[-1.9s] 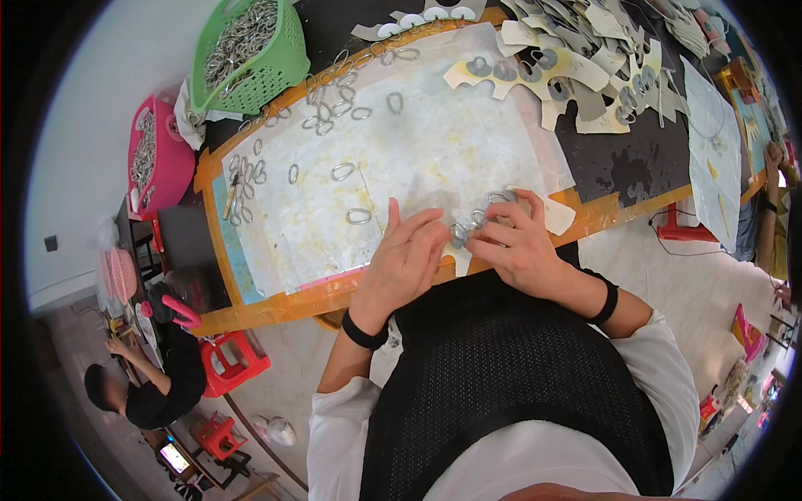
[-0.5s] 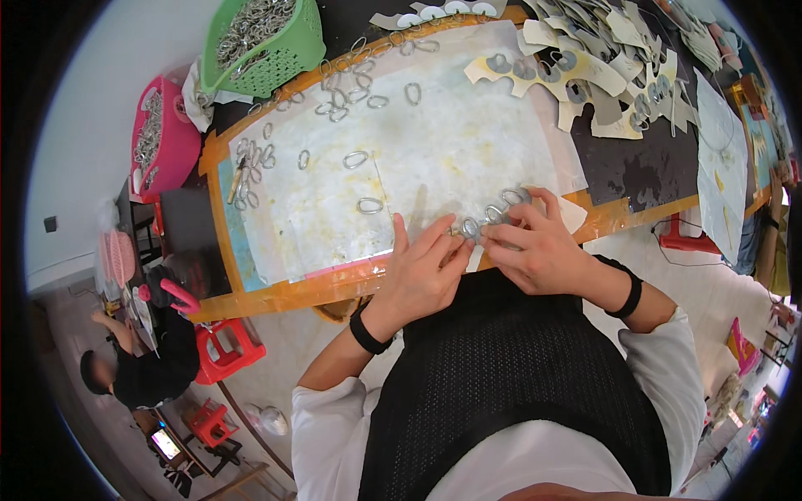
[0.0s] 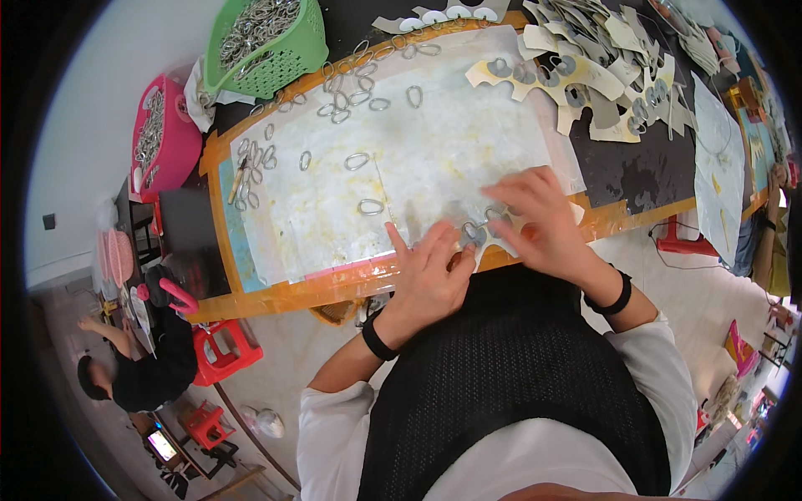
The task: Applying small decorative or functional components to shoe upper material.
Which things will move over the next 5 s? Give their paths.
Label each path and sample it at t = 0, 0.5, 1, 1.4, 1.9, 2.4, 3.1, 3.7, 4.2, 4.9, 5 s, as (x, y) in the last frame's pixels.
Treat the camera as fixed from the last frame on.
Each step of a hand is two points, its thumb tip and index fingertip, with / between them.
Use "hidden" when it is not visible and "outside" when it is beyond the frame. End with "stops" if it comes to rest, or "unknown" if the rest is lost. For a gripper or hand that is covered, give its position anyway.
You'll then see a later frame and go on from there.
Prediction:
cream shoe upper strip with grey tabs and metal rings: (499, 230) (485, 243) (460, 289) (489, 243) (487, 236) (486, 229) (472, 237) (479, 224) (489, 226) (470, 217) (470, 218)
left hand: (462, 263)/(472, 248) (472, 269)/(449, 234) (451, 270)/(454, 269) (453, 238)/(465, 237) (480, 245)/(483, 242) (488, 241)/(480, 223) (448, 196)/(447, 200) (442, 192)/(445, 191) (458, 185)/(459, 176) (443, 190)/(445, 178) (442, 191)/(439, 176)
right hand: (498, 231)/(495, 209) (504, 246)/(514, 232) (486, 298)/(491, 293) (496, 244)/(504, 249) (500, 228)/(504, 231) (505, 227)/(516, 203) (488, 215)/(491, 202) (476, 184)/(485, 180) (492, 188)/(498, 181) (475, 187)/(474, 173) (472, 188)/(472, 174)

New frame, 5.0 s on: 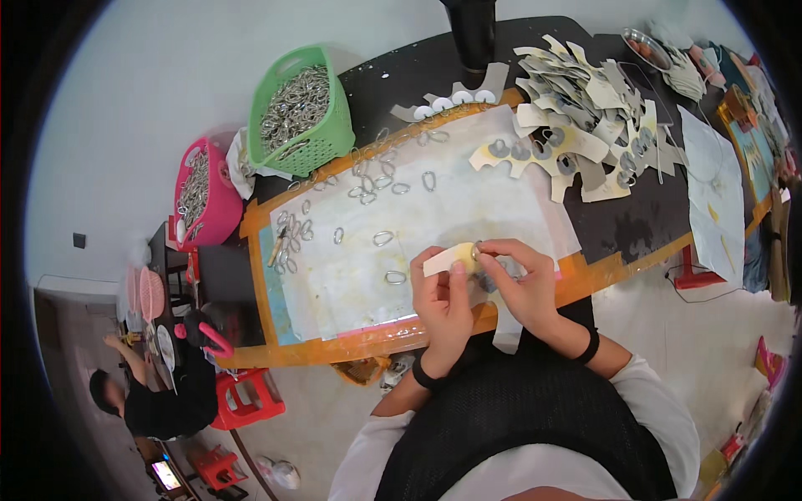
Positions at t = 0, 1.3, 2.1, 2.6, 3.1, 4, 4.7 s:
cream shoe upper strip with grey tabs and metal rings: (485, 283) (501, 280) (493, 285) (540, 268) (530, 269) (539, 269) (525, 278)
left hand: (460, 261)/(457, 248) (466, 257)/(448, 238) (469, 271)/(441, 239) (480, 299)/(464, 269) (488, 288)/(485, 260) (483, 293)/(484, 287) (158, 302)/(162, 285)
right hand: (486, 257)/(485, 244) (514, 261)/(513, 251) (499, 274)/(499, 266) (511, 286)/(503, 277) (502, 286)/(496, 281) (518, 297)/(500, 279) (513, 293)/(506, 278)

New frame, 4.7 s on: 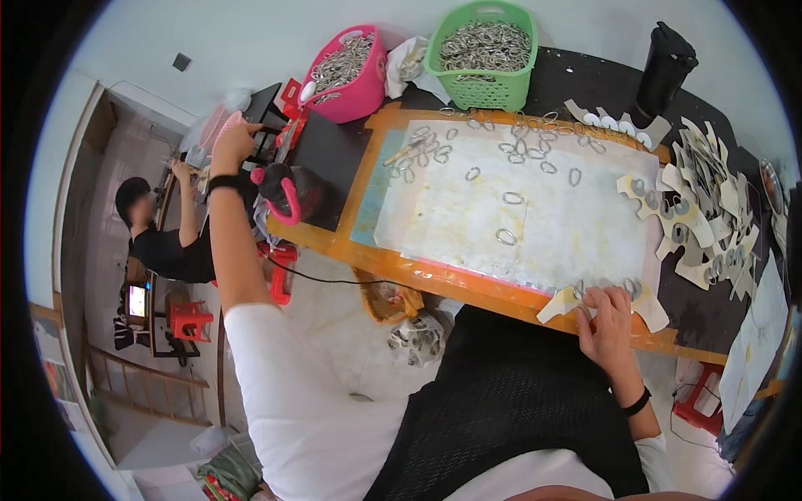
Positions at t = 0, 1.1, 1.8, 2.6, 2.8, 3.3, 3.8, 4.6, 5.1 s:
left hand: (251, 134)/(264, 121) (313, 107)/(314, 102) (563, 292)/(569, 285) (556, 291)/(569, 284) (561, 294)/(572, 287) (552, 296)/(572, 285) (546, 295)/(558, 287) (537, 292)/(554, 270) (369, 137)/(352, 124)
right hand: (586, 308)/(592, 290) (580, 309)/(589, 290) (575, 311)/(585, 290) (579, 321)/(574, 305) (578, 318)/(579, 297) (577, 320)/(571, 301) (579, 317)/(577, 293) stops

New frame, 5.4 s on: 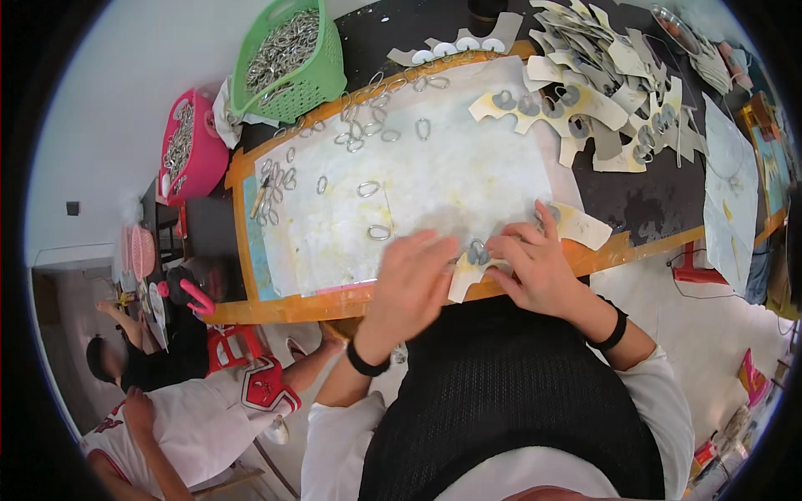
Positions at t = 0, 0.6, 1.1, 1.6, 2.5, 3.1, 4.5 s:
cream shoe upper strip with grey tabs and metal rings: (524, 242) (528, 239) (528, 238) (525, 243) (525, 240) (511, 277) (518, 262)
left hand: (438, 263)/(447, 239) (473, 261)/(474, 254) (469, 260)/(474, 257) (463, 271)/(477, 262) (474, 255)/(464, 226) (485, 279)/(488, 280) (494, 235)/(495, 223)
right hand: (498, 271)/(493, 245) (496, 267)/(491, 252) (497, 257)/(495, 249) (502, 266)/(500, 260) (496, 258)/(494, 234) (512, 290)/(519, 289) (523, 242)/(534, 256)

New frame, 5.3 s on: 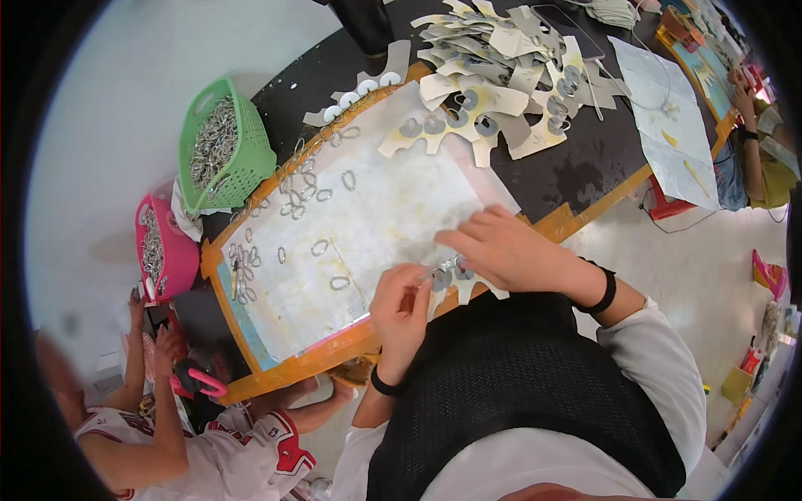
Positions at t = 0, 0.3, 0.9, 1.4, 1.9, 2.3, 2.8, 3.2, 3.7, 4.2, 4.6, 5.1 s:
left hand: (427, 277)/(415, 258) (416, 279)/(410, 265) (395, 283)/(389, 268) (407, 293)/(398, 273) (431, 291)/(429, 276) (435, 284)/(434, 266) (436, 284)/(431, 265) (429, 289)/(431, 271) (434, 294)/(435, 287) (437, 298)/(434, 278) (438, 292)/(444, 282) (446, 312)/(445, 292)
right hand: (478, 257)/(453, 235) (488, 265)/(479, 246) (484, 275)/(469, 257) (481, 276)/(466, 247) (467, 290)/(456, 270) (456, 287)/(454, 276) (463, 286)/(458, 276) (463, 293)/(459, 282) (466, 293)/(456, 276) (461, 288)/(456, 275) (463, 287)/(461, 278) (468, 298)/(474, 294)

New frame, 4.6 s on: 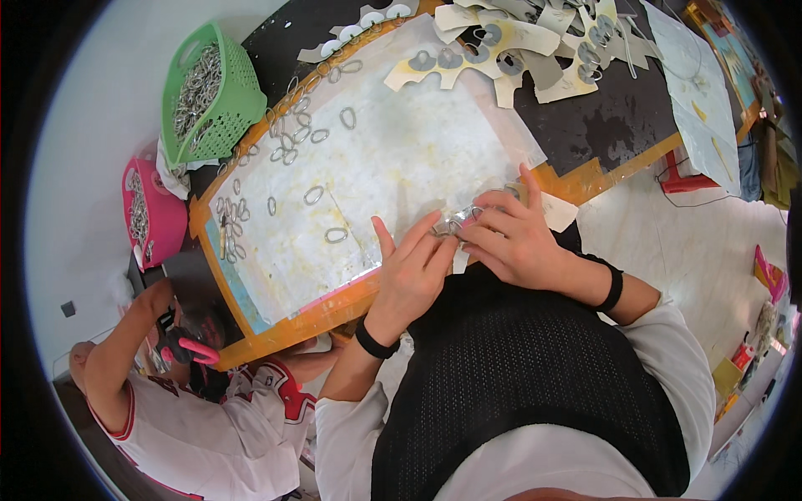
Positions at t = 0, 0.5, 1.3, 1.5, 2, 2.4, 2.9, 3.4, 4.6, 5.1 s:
cream shoe upper strip with grey tabs and metal rings: (486, 228) (487, 230) (487, 263) (483, 260) (496, 257) (468, 242) (467, 247) (464, 241) (476, 240) (481, 236)
left hand: (448, 249)/(455, 237) (456, 272)/(456, 249) (439, 277)/(433, 254) (423, 259)/(399, 236) (444, 260)/(432, 251) (462, 262)/(437, 235) (467, 252)/(459, 243) (477, 252)/(476, 247) (479, 240)/(472, 243) (469, 218)/(492, 219)
right hand: (477, 244)/(476, 234) (482, 257)/(490, 253) (475, 238)/(478, 232) (476, 238)/(472, 225) (473, 259)/(473, 245) (472, 230)/(484, 208) (469, 240)/(471, 232) (487, 209)/(484, 225) (481, 210)/(478, 225) (484, 216)/(476, 237)

